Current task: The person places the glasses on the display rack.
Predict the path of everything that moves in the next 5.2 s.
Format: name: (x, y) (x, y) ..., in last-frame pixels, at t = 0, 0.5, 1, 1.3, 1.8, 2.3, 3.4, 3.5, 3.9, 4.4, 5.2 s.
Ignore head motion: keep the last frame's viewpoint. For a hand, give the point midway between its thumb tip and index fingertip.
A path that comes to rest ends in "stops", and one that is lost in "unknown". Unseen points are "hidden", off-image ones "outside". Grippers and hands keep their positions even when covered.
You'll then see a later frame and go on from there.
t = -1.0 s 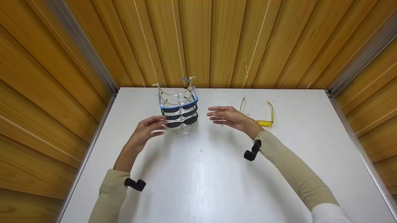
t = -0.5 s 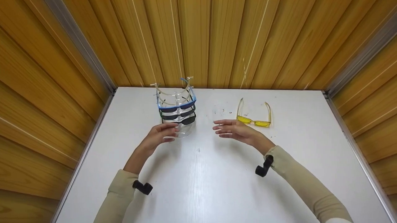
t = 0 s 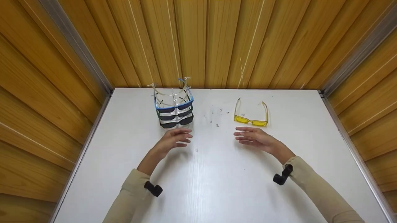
yellow-lensed glasses: (251, 121) (251, 121) (251, 121) (251, 121) (251, 121) (250, 121) (247, 125) (245, 126) (241, 133) (233, 145) (226, 156)
left hand: (192, 136) (210, 134) (225, 126) (233, 119) (240, 115) (239, 114) (234, 115) (232, 117) (226, 123) (217, 133) (210, 144)
right hand: (241, 134) (264, 135) (276, 130) (279, 126) (277, 123) (273, 122) (269, 123) (268, 124) (264, 128) (256, 138) (247, 146)

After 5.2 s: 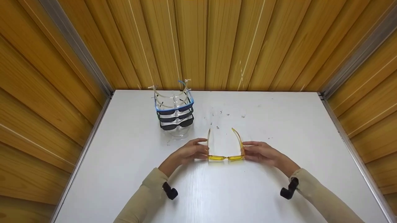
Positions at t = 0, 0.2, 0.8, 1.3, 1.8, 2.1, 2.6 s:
yellow-lensed glasses: (226, 158) (226, 158) (225, 159) (226, 159) (227, 155) (228, 148) (227, 131)
left hand: (210, 147) (210, 147) (209, 149) (211, 151) (211, 147) (210, 139) (207, 121)
right hand: (248, 148) (248, 149) (247, 149) (246, 149) (247, 145) (249, 139) (250, 122)

